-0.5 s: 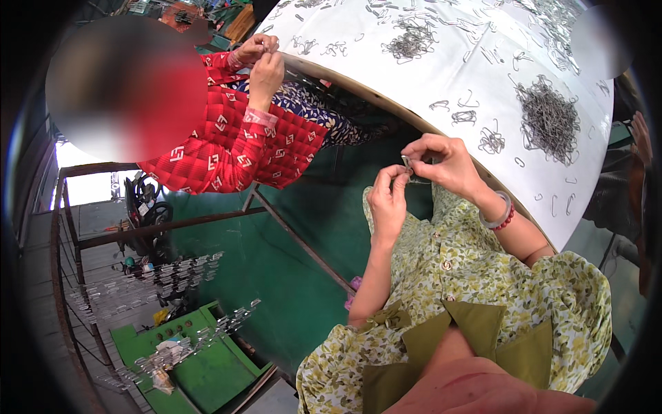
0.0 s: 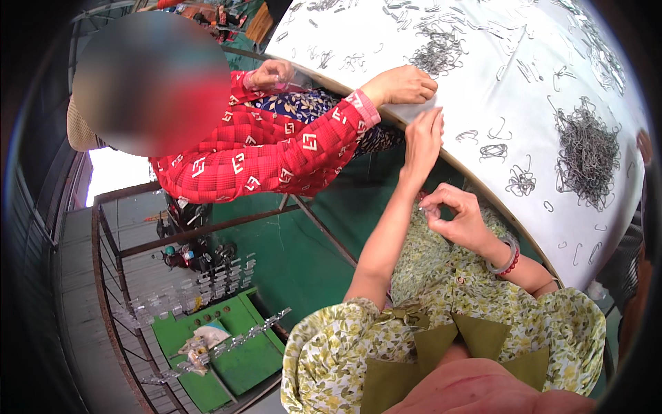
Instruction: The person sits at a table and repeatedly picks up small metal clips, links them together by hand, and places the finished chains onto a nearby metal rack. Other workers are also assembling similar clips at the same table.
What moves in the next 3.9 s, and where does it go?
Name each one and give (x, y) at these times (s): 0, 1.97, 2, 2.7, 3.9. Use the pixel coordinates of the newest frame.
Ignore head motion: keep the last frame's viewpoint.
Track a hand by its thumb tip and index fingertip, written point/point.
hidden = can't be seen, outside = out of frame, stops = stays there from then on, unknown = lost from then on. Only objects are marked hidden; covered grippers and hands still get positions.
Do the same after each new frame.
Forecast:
chain of linked metal clips: (427, 211) (413, 228) (412, 230) (424, 205) (415, 183)
left hand: (440, 118)/(442, 112) (454, 48)/(453, 45) (454, 45)/(452, 44) (445, 54)/(446, 49) (404, 166)/(402, 162)
right hand: (429, 215)/(425, 206) (421, 217)/(413, 210) (420, 216)/(413, 210) (428, 208)/(421, 199) (423, 166)/(415, 155)

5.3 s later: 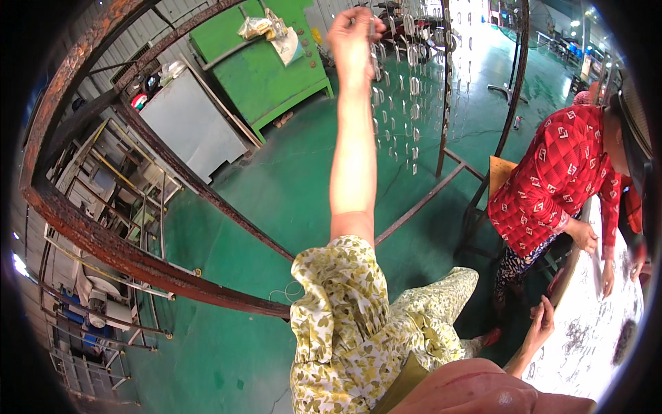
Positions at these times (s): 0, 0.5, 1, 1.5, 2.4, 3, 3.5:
chain of linked metal clips: (375, 70) (345, 67) (356, 100) hidden hidden hidden hidden
left hand: (364, 15)/(366, 15) outside outside outside (436, 296)/(432, 290) (366, 306)/(374, 313) (387, 341)/(382, 338)
right hand: (543, 304)/(543, 296) (540, 313)/(539, 308) (539, 316)/(538, 309) (543, 317)/(544, 310) (482, 329)/(482, 318) (484, 286)/(483, 276) (451, 305)/(446, 296)

